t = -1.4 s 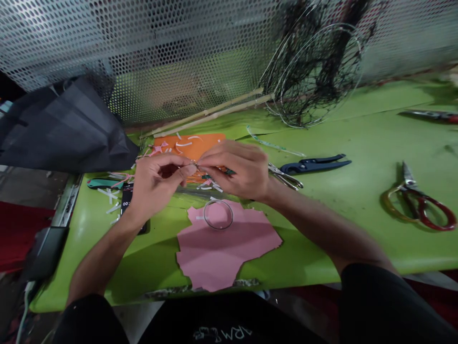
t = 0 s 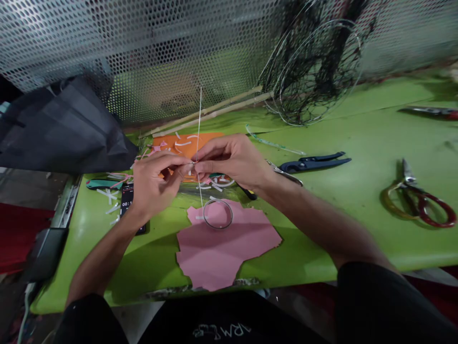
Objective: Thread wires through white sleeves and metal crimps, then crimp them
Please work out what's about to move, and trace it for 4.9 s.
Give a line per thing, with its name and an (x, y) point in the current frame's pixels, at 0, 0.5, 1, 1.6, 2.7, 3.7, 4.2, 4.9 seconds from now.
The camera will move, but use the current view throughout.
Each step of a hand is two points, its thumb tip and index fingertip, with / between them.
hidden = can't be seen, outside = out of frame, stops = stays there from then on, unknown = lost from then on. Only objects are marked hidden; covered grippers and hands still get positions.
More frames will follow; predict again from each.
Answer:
left hand: (189, 165)/(194, 168) (192, 166)/(191, 168) (195, 165)/(190, 168) (196, 167)/(190, 167) (190, 165)/(188, 167) (181, 159)/(183, 160) (183, 166)/(192, 164) (190, 167)/(193, 170)
right hand: (193, 174)/(195, 163) (190, 174)/(198, 169) (191, 170)/(195, 170) (191, 171)/(196, 165) (192, 168)/(196, 171) (193, 160)/(196, 164) (188, 170)/(192, 166) (199, 167)/(196, 176)

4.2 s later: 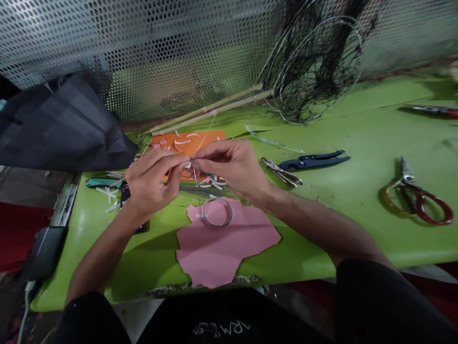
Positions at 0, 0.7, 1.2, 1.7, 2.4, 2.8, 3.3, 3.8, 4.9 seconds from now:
thin metal wire with white sleeve: (192, 160) (195, 164) (198, 170) (193, 157) (194, 160) (195, 163) (195, 168) (192, 162) (197, 163)
left hand: (183, 164)/(192, 162) (190, 165)/(193, 168) (199, 172)/(194, 176) (184, 159)/(187, 161) (184, 164)/(191, 164) (188, 166)/(192, 167) (198, 169)/(194, 174) (188, 159)/(186, 162) (188, 166)/(194, 166)
right hand: (188, 168)/(192, 164) (199, 165)/(196, 174) (202, 186)/(201, 191) (191, 164)/(193, 163) (190, 169)/(194, 163) (193, 171)/(199, 170) (197, 180)/(194, 181) (200, 158)/(205, 162) (193, 169)/(200, 167)

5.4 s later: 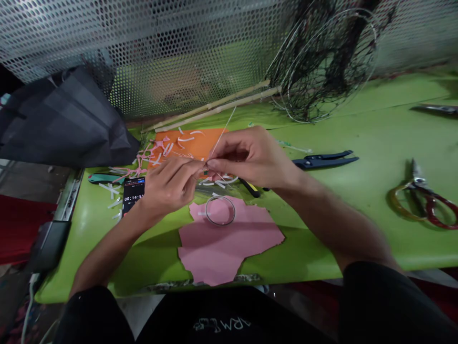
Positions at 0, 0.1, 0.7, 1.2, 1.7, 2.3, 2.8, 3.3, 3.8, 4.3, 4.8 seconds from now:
thin metal wire with white sleeve: (205, 163) (205, 163) (202, 169) (197, 154) (199, 159) (197, 169) (196, 157) (197, 159) (196, 169) (193, 161) (194, 161)
left hand: (197, 167)/(205, 168) (197, 167)/(203, 168) (209, 171)/(197, 179) (186, 157)/(192, 157) (191, 160)/(196, 164) (203, 173)/(192, 178) (187, 158)/(193, 161) (193, 161)/(196, 166) (202, 174)/(191, 179) (189, 160)/(188, 162) (194, 165)/(194, 163)
right hand: (203, 171)/(212, 168) (202, 168)/(211, 170) (211, 182)/(203, 179) (200, 156)/(200, 161) (200, 160)/(202, 165) (206, 182)/(198, 182) (195, 163)/(199, 164) (195, 168)/(202, 166) (203, 179)/(196, 183) (211, 142)/(210, 144) (196, 162)/(197, 164)

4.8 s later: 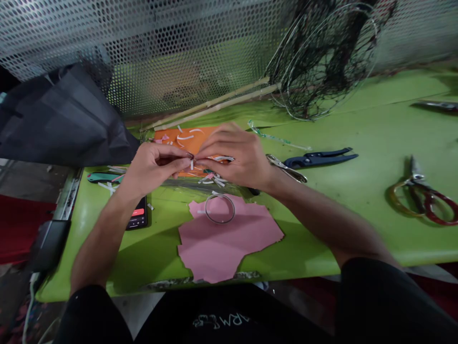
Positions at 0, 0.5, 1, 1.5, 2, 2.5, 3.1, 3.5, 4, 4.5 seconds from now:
thin metal wire with white sleeve: (193, 160) (193, 162) (195, 157) (194, 157) (196, 157) (204, 158) (201, 154) (202, 154) (201, 155) (203, 162)
left hand: (193, 164)/(193, 161) (192, 169)/(194, 153) (189, 160)/(190, 164) (186, 159)/(190, 161) (193, 160)/(199, 159) (200, 158)/(191, 153) (206, 154)/(199, 160) (204, 157)/(198, 157) (200, 158)/(198, 157) (196, 168)/(202, 169)
right hand: (195, 161)/(196, 163) (197, 161)/(197, 164) (202, 157)/(200, 162) (200, 155)/(199, 162) (203, 158)/(203, 164) (209, 158)/(200, 161) (206, 157)/(204, 161) (205, 156)/(206, 164) (203, 158)/(202, 159) (205, 166)/(207, 174)

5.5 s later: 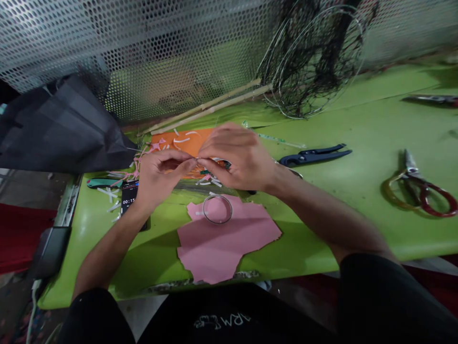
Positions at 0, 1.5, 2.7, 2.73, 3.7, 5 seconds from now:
right hand: (200, 161)/(200, 168) (199, 162)/(201, 171) (200, 160)/(202, 169) (200, 161)/(201, 169) (202, 176)/(205, 184) (204, 166)/(209, 175)

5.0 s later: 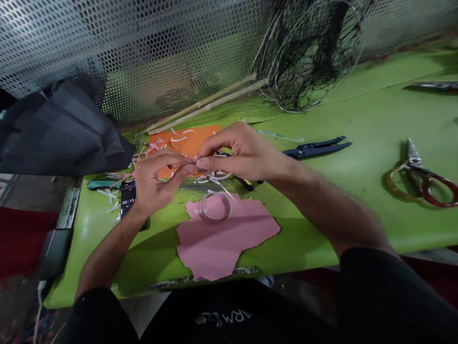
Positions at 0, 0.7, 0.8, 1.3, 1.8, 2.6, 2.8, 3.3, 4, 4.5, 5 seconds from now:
thin metal wire with white sleeve: (196, 162) (191, 158) (192, 158) (193, 160) (187, 156) (190, 156) (186, 153) stops
left hand: (196, 169)/(193, 167) (186, 162)/(185, 165) (193, 161)/(190, 163) (193, 165)/(191, 164) (185, 158)/(183, 156) (190, 158)/(186, 157) (188, 154)/(182, 156) (182, 152)/(179, 153) stops
right hand: (198, 165)/(204, 173) (199, 154)/(201, 162) (197, 155)/(199, 163) (196, 159)/(199, 167) (198, 138)/(199, 150) (189, 160)/(192, 151) (185, 158)/(193, 150) (180, 156)/(184, 160) (181, 158)/(183, 162) (182, 162)/(181, 147) (188, 158)/(180, 152)

